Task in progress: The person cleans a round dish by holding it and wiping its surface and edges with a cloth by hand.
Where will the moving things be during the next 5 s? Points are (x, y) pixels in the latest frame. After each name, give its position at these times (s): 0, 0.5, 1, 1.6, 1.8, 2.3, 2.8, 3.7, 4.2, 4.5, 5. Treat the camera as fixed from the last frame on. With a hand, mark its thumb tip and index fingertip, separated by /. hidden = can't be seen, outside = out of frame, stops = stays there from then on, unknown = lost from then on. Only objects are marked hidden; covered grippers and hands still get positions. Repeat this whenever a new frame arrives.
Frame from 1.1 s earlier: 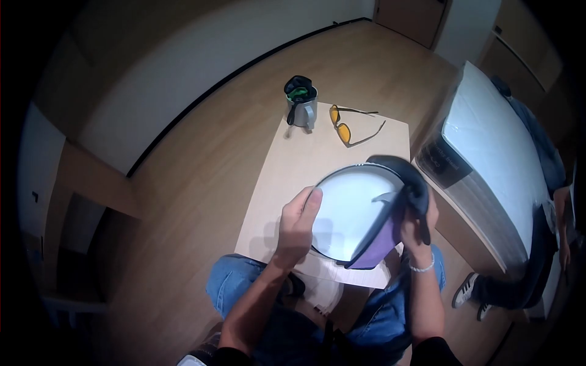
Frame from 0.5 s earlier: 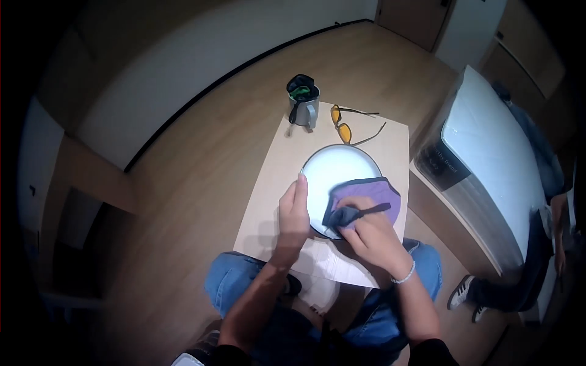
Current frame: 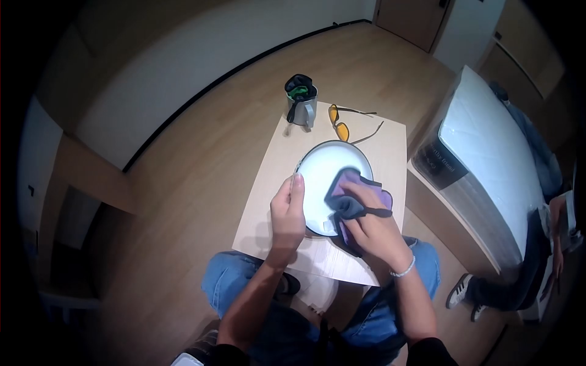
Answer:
round white dish with dark rim: (333, 188) (327, 185) (330, 190) (333, 190) (334, 190) (334, 188) (336, 189) (346, 223) (342, 229) (333, 233) (343, 209)
purple and dark gray cloth: (355, 205) (351, 201) (349, 217) (349, 218) (350, 218) (354, 211) (382, 199) (383, 225) (374, 242) (357, 242) (422, 198)
left hand: (295, 176)/(309, 187) (291, 179)/(301, 178) (296, 181)/(304, 183) (301, 181)/(309, 178) (301, 180)/(311, 178) (293, 177)/(309, 180) (283, 174)/(304, 173) (344, 222)/(342, 203) (319, 223)/(319, 216) (345, 235)/(332, 221) (296, 174)/(320, 187)
right hand: (345, 218)/(344, 196) (344, 220)/(344, 190) (338, 227)/(335, 200) (337, 225)/(338, 195) (338, 223)/(338, 194) (343, 218)/(343, 186) (396, 183)/(374, 178) (377, 216)/(372, 193) (362, 230)/(363, 212) (351, 235)/(344, 224) (444, 172)/(427, 176)

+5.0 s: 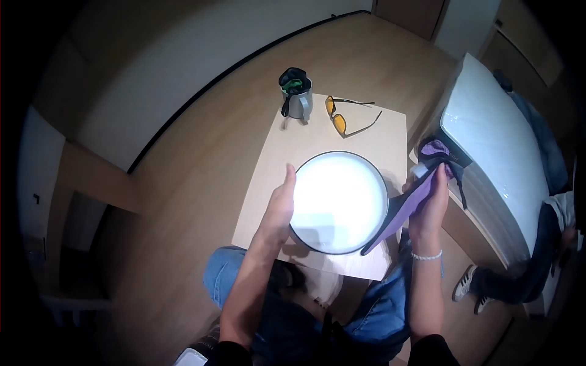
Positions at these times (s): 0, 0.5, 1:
round white dish with dark rim: (338, 202) (336, 196) (360, 210)
purple and dark gray cloth: (419, 190) (417, 175) (343, 189)
left hand: (288, 168)/(315, 181) (307, 180)/(315, 182) (318, 174)/(325, 171)
right hand: (443, 163)/(425, 167) (440, 163)/(412, 153) (334, 172)/(370, 114)

